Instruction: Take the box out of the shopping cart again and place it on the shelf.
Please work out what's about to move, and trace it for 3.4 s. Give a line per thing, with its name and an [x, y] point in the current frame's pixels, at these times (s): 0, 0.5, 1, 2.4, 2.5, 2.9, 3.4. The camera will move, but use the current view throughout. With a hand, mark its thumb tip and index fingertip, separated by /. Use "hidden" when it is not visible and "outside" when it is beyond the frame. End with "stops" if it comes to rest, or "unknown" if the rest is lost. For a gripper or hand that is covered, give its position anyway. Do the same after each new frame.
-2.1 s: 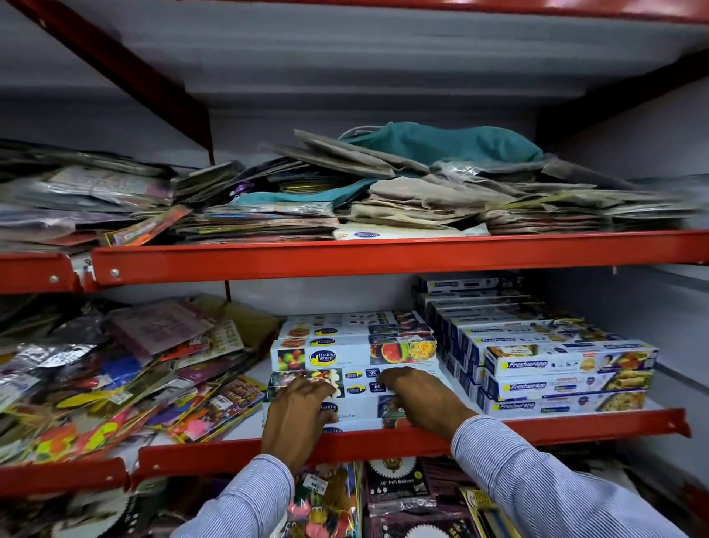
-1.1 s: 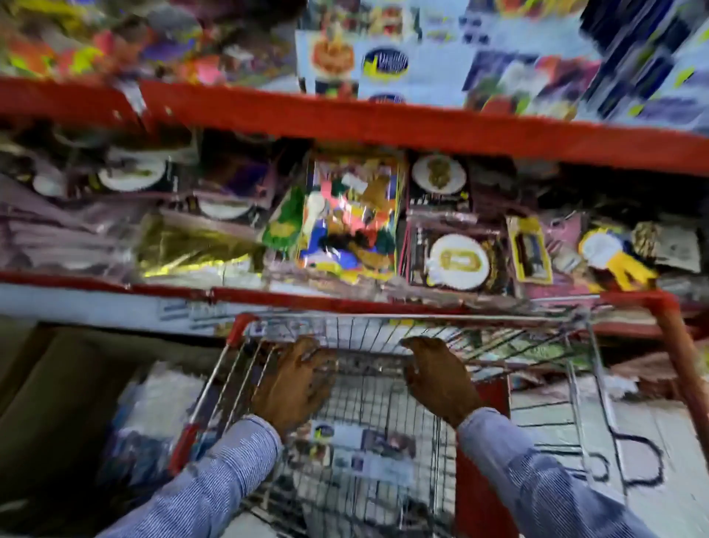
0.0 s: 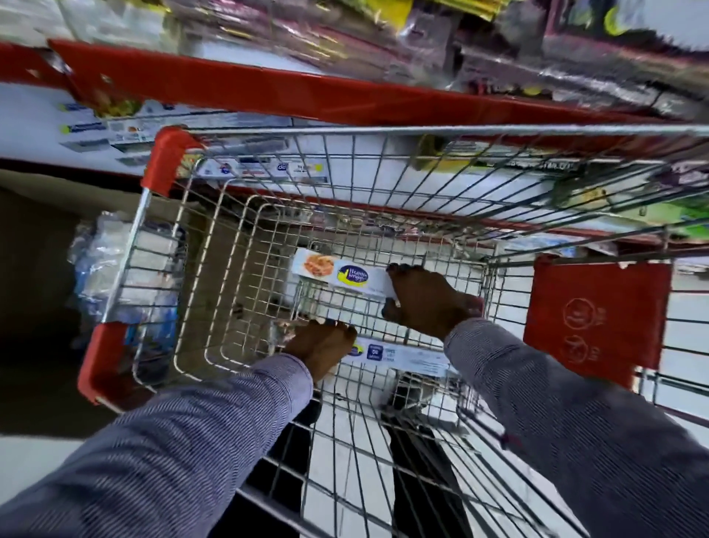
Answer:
light blue food wrap box: [383, 283] [432, 175] hidden hidden hidden hidden hidden
light blue food wrap box: [379, 354] [423, 330] hidden hidden hidden hidden hidden
left hand: [342, 340]/[344, 328] [325, 352]/[355, 295] unknown
right hand: [386, 300]/[392, 271] [435, 226]/[432, 149] unknown

